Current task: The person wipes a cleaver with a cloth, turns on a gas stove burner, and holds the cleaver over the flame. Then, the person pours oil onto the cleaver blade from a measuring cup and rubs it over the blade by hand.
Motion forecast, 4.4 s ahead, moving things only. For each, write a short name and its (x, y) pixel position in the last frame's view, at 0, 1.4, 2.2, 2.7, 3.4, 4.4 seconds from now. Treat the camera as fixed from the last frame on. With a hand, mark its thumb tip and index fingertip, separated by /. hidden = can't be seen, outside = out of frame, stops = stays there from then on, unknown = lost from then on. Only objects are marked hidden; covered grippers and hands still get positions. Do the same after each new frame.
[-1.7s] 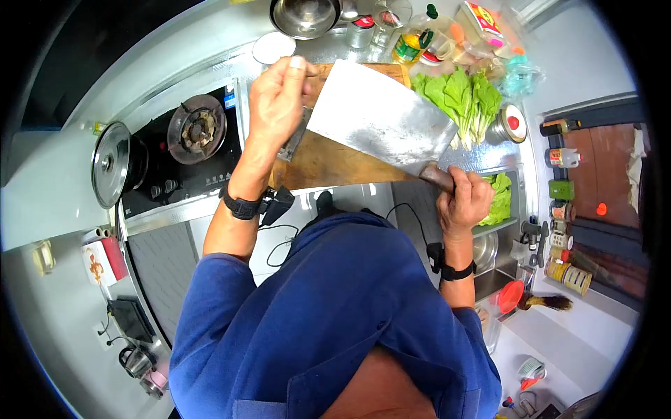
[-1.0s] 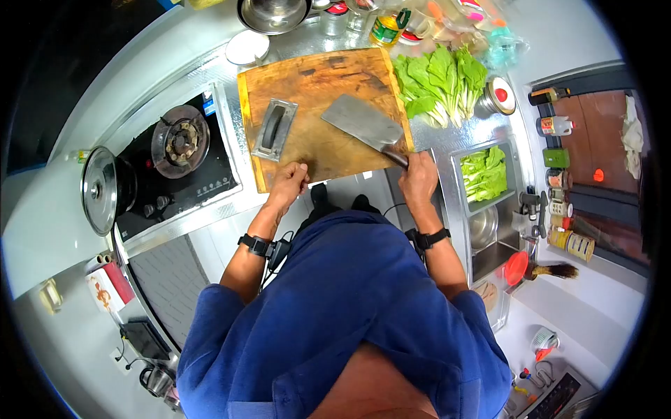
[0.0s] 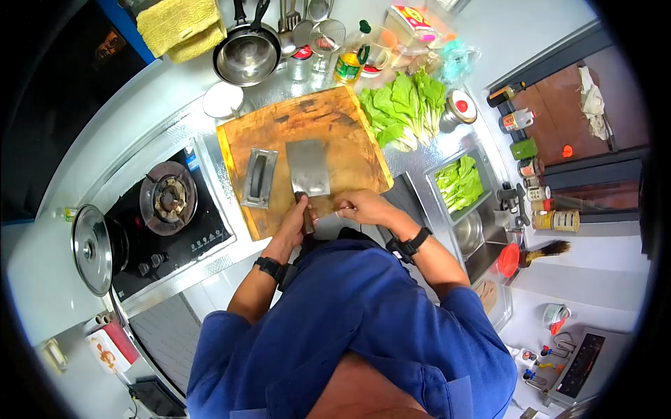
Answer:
steel cleaver with wooden handle: (308, 173) (302, 177) (302, 177) (303, 175) (307, 177) (307, 192)
translucent plastic measuring cup: (379, 47) (379, 47) (376, 46) (392, 47) (413, 77) (367, 192)
left hand: (304, 196)/(312, 207) (301, 202)/(304, 210) (302, 203)/(302, 210) (301, 202)/(302, 209) (306, 207)/(308, 211) (311, 223)/(313, 230)
right hand: (342, 213)/(339, 202) (359, 54)/(362, 55) (380, 56)/(382, 57) (397, 56)/(396, 61) (436, 96)/(432, 95) (397, 208)/(395, 195)

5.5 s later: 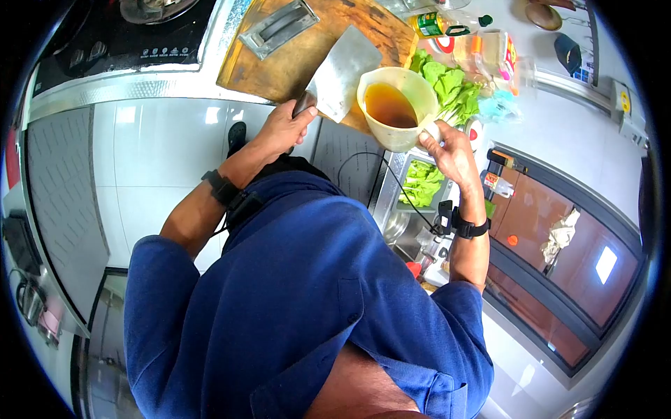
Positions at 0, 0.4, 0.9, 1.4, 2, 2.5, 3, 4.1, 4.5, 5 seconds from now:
steel cleaver with wooden handle: (339, 75) (337, 79) (334, 82) (334, 80) (336, 70) (336, 62) (348, 60) (365, 69) (369, 70) (369, 65)
translucent plastic measuring cup: (397, 107) (393, 107) (393, 106) (392, 106) (410, 98) (400, 69) (403, 51) (423, 56) stops
left hand: (316, 110)/(312, 118) (315, 113)/(310, 120) (312, 114)/(307, 121) (312, 113)/(306, 122) (307, 100)/(300, 113) (302, 95)/(295, 113) (311, 96)/(303, 115) (326, 97)/(316, 120) (331, 99)/(320, 119) (331, 92)/(319, 113)
right hand: (422, 137)/(425, 130) (419, 135)/(422, 128) (419, 131)/(423, 130) (419, 131)/(424, 131) (427, 132)/(427, 128) (402, 94)/(398, 92) (398, 84)/(407, 78) (381, 100)/(396, 54) (384, 103)/(401, 59) (364, 150)/(373, 96)

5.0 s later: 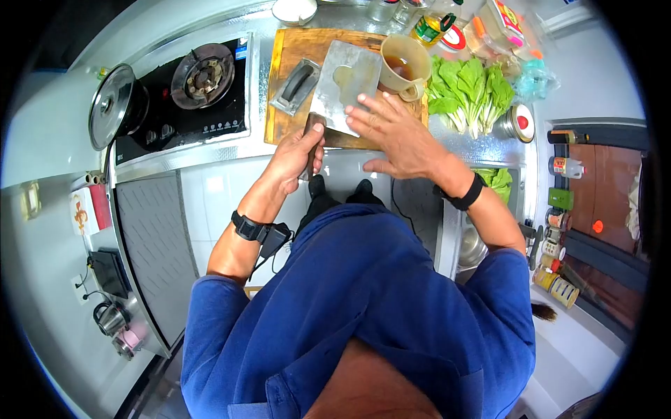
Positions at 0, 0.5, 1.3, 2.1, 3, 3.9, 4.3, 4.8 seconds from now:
steel cleaver with wooden handle: (343, 91) (341, 87) (332, 93) (333, 99) (337, 91) (320, 55) (311, 57) (309, 78)
left hand: (320, 123)/(321, 142) (318, 120)/(319, 139) (306, 128)/(308, 147) (312, 128)/(315, 148) (321, 134)/(319, 141) (311, 101)/(311, 105) (297, 103)/(298, 107) (287, 122)/(291, 122)
right hand: (365, 161)/(354, 114) (363, 171)/(351, 121) (370, 84)/(371, 46) (341, 102)/(337, 60) (340, 154)/(319, 108) (330, 129)/(333, 83) (322, 136)/(319, 87) (327, 75)/(323, 33)

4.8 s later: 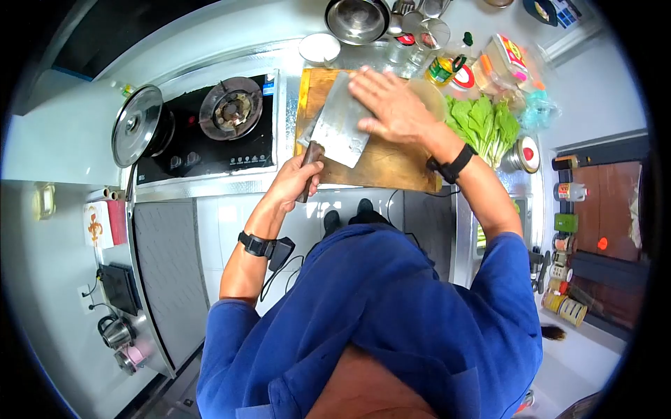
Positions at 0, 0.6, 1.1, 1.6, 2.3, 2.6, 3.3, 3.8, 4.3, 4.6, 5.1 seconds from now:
steel cleaver with wooden handle: (342, 123) (350, 130) (348, 128) (352, 113) (340, 89) (334, 91) (343, 95) (347, 83) (336, 83) stops
left hand: (321, 162)/(325, 162) (325, 168)/(328, 168) (323, 169)/(325, 169) (332, 157)/(333, 158) (323, 135)/(323, 139) (317, 133)/(318, 133) (318, 143)/(311, 126) (314, 141)/(308, 125) (308, 138)/(302, 121) (312, 144)/(306, 127) (311, 147)/(301, 130)
right hand: (359, 121)/(355, 81) (365, 108)/(362, 71) (371, 120)/(365, 78) (365, 163)/(349, 118) (339, 167)/(342, 117) (349, 159)/(363, 116) (353, 142)/(367, 93) (328, 150)/(338, 97) (330, 141)/(348, 87) (342, 118)/(357, 68) (335, 152)/(332, 102)

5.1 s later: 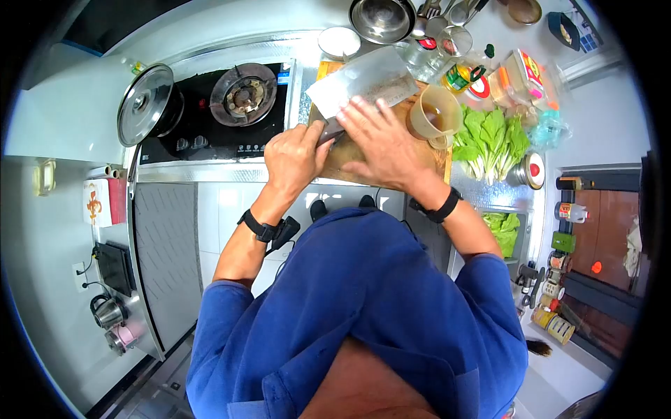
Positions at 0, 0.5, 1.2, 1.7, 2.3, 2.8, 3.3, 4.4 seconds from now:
steel cleaver with wooden handle: (360, 88) (353, 96) (342, 102) (350, 108) (349, 113) (329, 70) (337, 87) (353, 119)
left hand: (328, 145)/(320, 127) (322, 150)/(314, 133) (315, 156)/(309, 140) (318, 159)/(313, 141) (314, 162)/(306, 150) (285, 117)/(310, 134) (282, 128)/(305, 149) (319, 166)/(312, 148)
right hand: (352, 152)/(354, 101) (367, 139)/(382, 93) (375, 130)/(389, 86) (356, 158)/(349, 112) (409, 97)/(420, 66) (346, 174)/(351, 112) (377, 108)/(388, 56) (357, 131)/(379, 87)

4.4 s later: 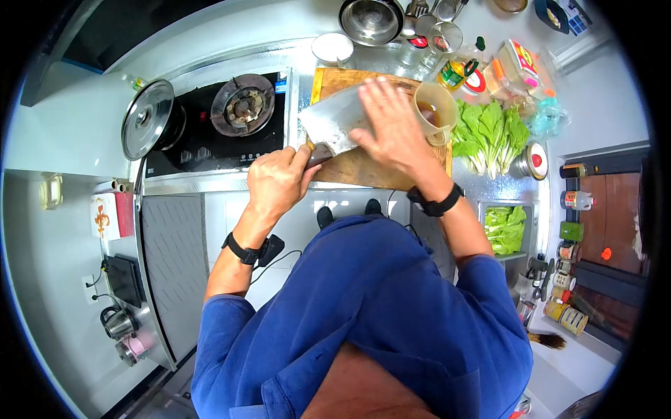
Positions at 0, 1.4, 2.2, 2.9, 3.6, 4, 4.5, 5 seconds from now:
steel cleaver with wooden handle: (346, 119) (334, 132) (334, 120) (333, 136) (307, 72) (314, 76) (316, 81) (331, 91)
left hand: (316, 168)/(307, 151) (300, 179)/(290, 164) (308, 171)/(297, 156) (308, 180)/(300, 164) (272, 123)/(298, 136) (280, 125)/(305, 138) (280, 129)/(304, 145) (282, 137)/(303, 156)
right hand: (351, 131)/(369, 87) (357, 180)/(343, 132) (331, 181)/(319, 132) (353, 123)/(355, 74) (319, 180)/(316, 117) (330, 167)/(334, 104) (334, 160)/(335, 99) (329, 146)/(328, 83)

